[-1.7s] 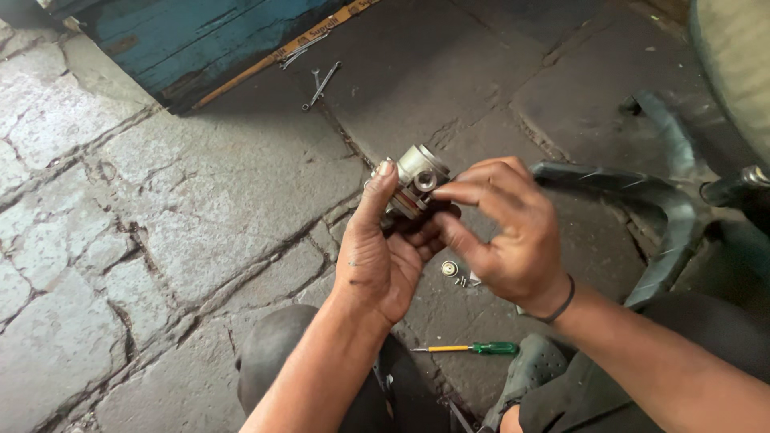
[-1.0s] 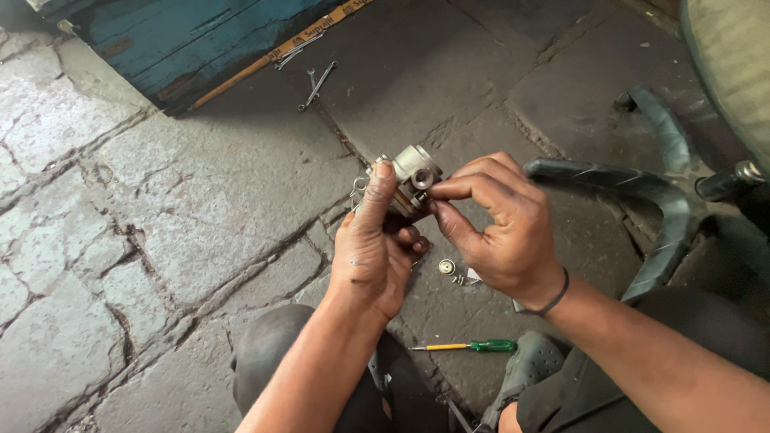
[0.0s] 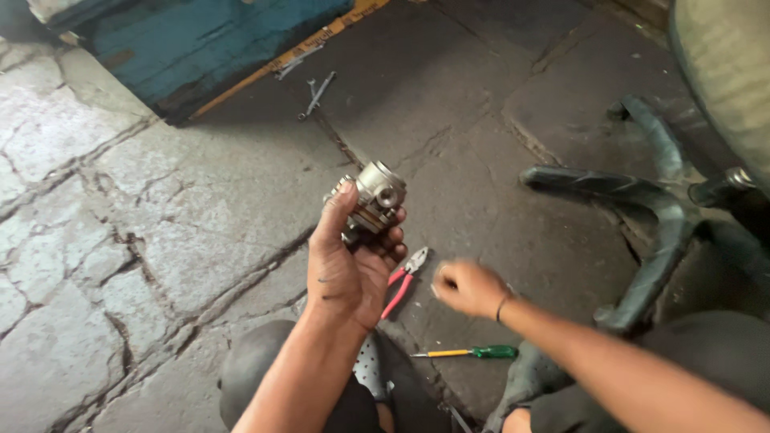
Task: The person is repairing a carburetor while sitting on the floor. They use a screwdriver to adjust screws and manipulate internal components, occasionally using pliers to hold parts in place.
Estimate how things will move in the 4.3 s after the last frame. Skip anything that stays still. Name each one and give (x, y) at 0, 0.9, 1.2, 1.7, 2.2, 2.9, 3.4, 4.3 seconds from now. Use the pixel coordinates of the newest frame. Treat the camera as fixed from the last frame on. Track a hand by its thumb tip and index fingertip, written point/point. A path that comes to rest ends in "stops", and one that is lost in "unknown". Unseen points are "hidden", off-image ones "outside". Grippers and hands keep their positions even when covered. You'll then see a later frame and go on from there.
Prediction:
metal carburetor: (373, 202) (363, 198) (374, 204) (371, 202) (364, 199) (382, 205) (391, 214) (401, 228)
green and yellow screwdriver: (468, 352) (512, 194) (541, 229) (501, 231) (506, 238) (529, 232) (536, 220) (538, 239)
small metal screw: hidden hidden hidden hidden hidden (396, 221) (401, 233) (411, 251)
left hand: (345, 189)/(381, 194) (321, 176)/(368, 189) (341, 180)/(376, 194) (343, 178)/(376, 193) (332, 177)/(364, 192) (357, 179)/(378, 198) (376, 183)/(385, 210) (395, 196)/(378, 216)
right hand: (436, 290)/(443, 286) (530, 225)/(513, 197) (554, 244)/(540, 218) (524, 258)/(498, 233) (536, 267)/(502, 237) (559, 258)/(541, 229) (571, 231)/(552, 214) (582, 243)/(590, 229)

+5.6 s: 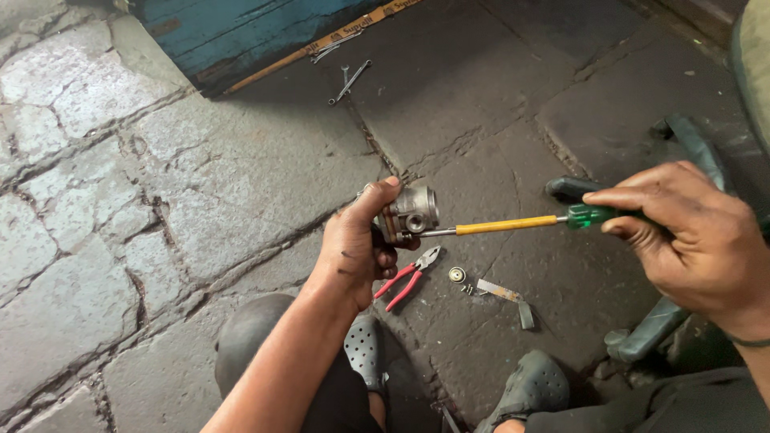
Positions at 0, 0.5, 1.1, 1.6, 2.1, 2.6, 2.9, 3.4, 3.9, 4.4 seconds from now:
green and yellow screwdriver: (544, 221) (547, 220) (555, 217) (557, 215) (560, 213) (558, 209) (559, 211) (562, 207) (557, 202) (559, 200)
right hand: (602, 226)/(595, 202) (611, 226)/(617, 202) (633, 228)/(640, 195) (644, 215)/(648, 184) (636, 214)/(628, 202) (645, 207)/(646, 208) (645, 211)/(640, 188) (669, 193)/(642, 185) (642, 191)/(633, 196) (652, 176)/(642, 197)

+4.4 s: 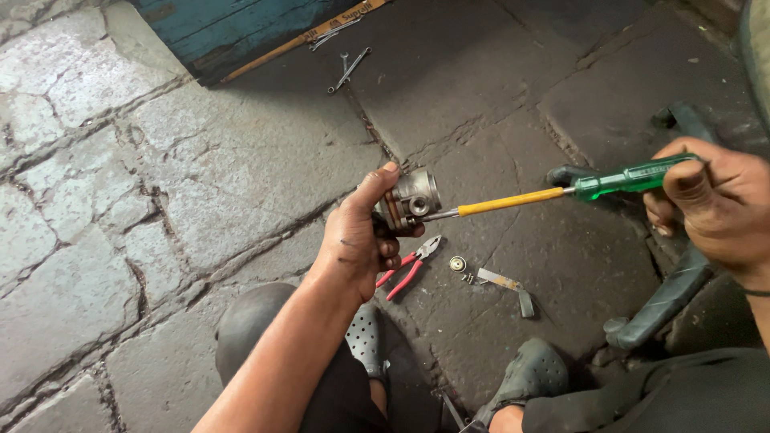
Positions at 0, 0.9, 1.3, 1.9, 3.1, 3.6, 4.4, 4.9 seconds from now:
metal carburetor: (408, 201) (405, 202) (409, 202) (408, 202) (413, 190) (491, 193) hidden hidden
green and yellow screwdriver: (563, 191) (559, 190) (565, 187) (563, 189) (681, 172) (556, 230) hidden hidden
left hand: (388, 165)/(405, 198) (387, 167)/(403, 196) (392, 166)/(408, 195) (389, 166)/(404, 199) (380, 157)/(420, 183) (428, 156)/(486, 205) (542, 314)/(484, 277) (557, 342)/(499, 278)
right hand: (659, 167)/(648, 188) (653, 174)/(646, 179) (656, 170)/(648, 149) (651, 183)/(640, 156) outside/(755, 107) (496, 247)/(505, 139) unknown

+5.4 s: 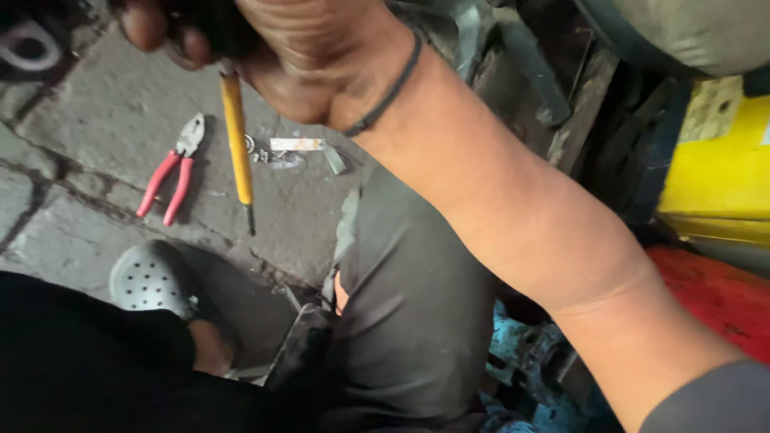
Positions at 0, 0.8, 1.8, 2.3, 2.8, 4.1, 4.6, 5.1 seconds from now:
metal carburetor: (36, 36) (33, 9) (233, 24) (147, 1) (21, 20) (100, 69) (131, 66) (123, 73)
green and yellow screwdriver: (232, 102) (241, 149) (345, 144) (252, 43) (270, 48) (330, 139) (332, 145) (333, 151)
left hand: (315, 255)/(226, 185) (257, 250)/(156, 175) outside outside/(215, 48) outside outside/(45, 5) outside/(91, 8) outside/(97, 23)
right hand: outside/(160, 0) outside outside (154, 81)/outside outside (321, 161)/(323, 153) (324, 176)/(334, 153) (322, 168)/(333, 164)

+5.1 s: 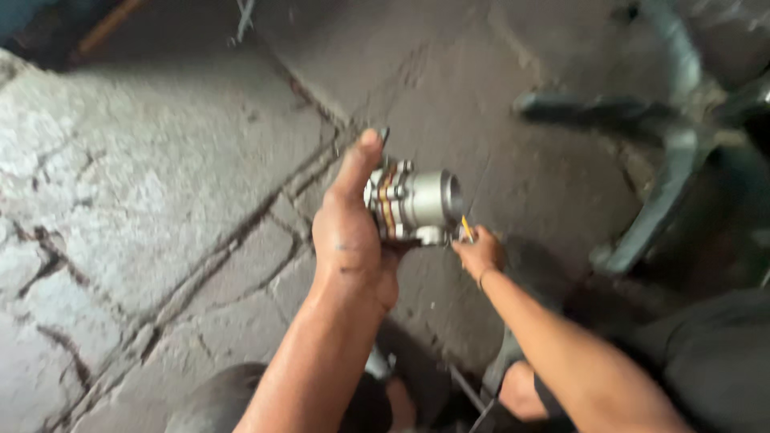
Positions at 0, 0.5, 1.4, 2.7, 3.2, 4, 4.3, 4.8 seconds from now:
metal carburetor: (405, 202) (407, 188) (416, 204) (399, 193) (383, 179) (340, 177) (342, 181) (346, 185)
green and yellow screwdriver: (468, 231) (602, 60) (470, 186) (467, 201) (448, 158) (513, 198) (508, 194) (516, 185)
small metal screw: hidden (536, 117) (456, 231) (443, 222) (406, 212) (359, 200) stops
left hand: (370, 142)/(388, 158) (367, 130)/(382, 147) (411, 166)/(411, 167) (389, 155)/(374, 151) (347, 134)/(350, 149) (330, 135)/(303, 135) (335, 140)/(306, 137) (348, 148)/(311, 142)
right hand: (455, 245)/(465, 242) (540, 135)/(552, 111) (461, 240)/(472, 214) (458, 238)/(457, 200) (474, 239)/(457, 196) (545, 211)/(548, 183) (543, 208)/(548, 179) (544, 198)/(541, 170)

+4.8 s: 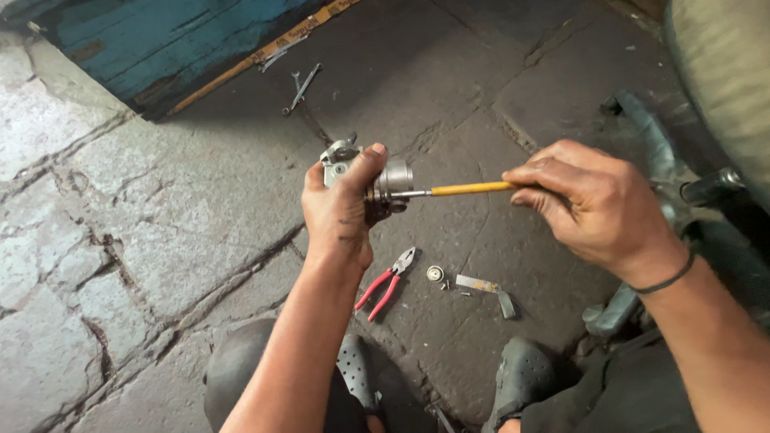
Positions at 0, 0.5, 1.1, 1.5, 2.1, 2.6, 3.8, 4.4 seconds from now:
metal carburetor: (373, 180) (372, 185) (358, 193) stops
green and yellow screwdriver: (493, 186) (486, 199) (476, 206) (477, 187) (477, 189) (483, 184) (487, 182) (490, 179)
small metal screw: (384, 195) (380, 198) (363, 204) stops
left hand: (377, 150)/(353, 151) (374, 148)/(359, 154) (355, 157)/(343, 160) (354, 157)/(341, 161) (349, 152)/(335, 159) stops
right hand: (514, 197)/(510, 175) (533, 214)/(520, 186) (529, 219)/(526, 176) (522, 197)/(507, 166) (538, 185)/(524, 167) (559, 161)/(543, 155) (572, 157)/(556, 158) (582, 143)/(553, 156)

